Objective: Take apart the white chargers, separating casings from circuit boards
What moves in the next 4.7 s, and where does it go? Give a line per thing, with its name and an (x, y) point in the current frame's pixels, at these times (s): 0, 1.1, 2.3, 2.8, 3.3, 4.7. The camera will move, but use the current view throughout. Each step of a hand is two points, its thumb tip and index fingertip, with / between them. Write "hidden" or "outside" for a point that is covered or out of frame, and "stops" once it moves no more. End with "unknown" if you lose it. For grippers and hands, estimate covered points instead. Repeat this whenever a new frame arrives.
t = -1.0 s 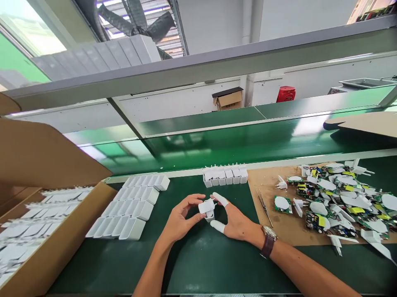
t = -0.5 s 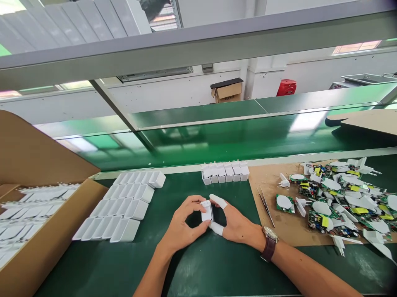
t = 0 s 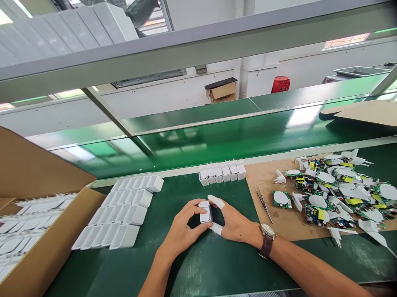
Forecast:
white charger with plug cap: (205, 212) hidden (196, 179) stops
open white charger casing: (155, 184) (155, 184) (202, 206) (197, 206) (197, 204) (201, 203)
green circuit board with white plug: (282, 200) (282, 200) (282, 198) (224, 213) (220, 206) (211, 202)
left hand: (207, 222)/(204, 215) (190, 183)/(186, 173) (209, 214)/(207, 207) (203, 213)/(203, 195) (203, 214)/(203, 191) (205, 208)/(205, 189)
right hand: (209, 227)/(207, 197) (215, 227)/(202, 212) (291, 208)/(278, 194) (224, 203)/(219, 201) (228, 211)/(217, 196) (224, 208)/(211, 194)

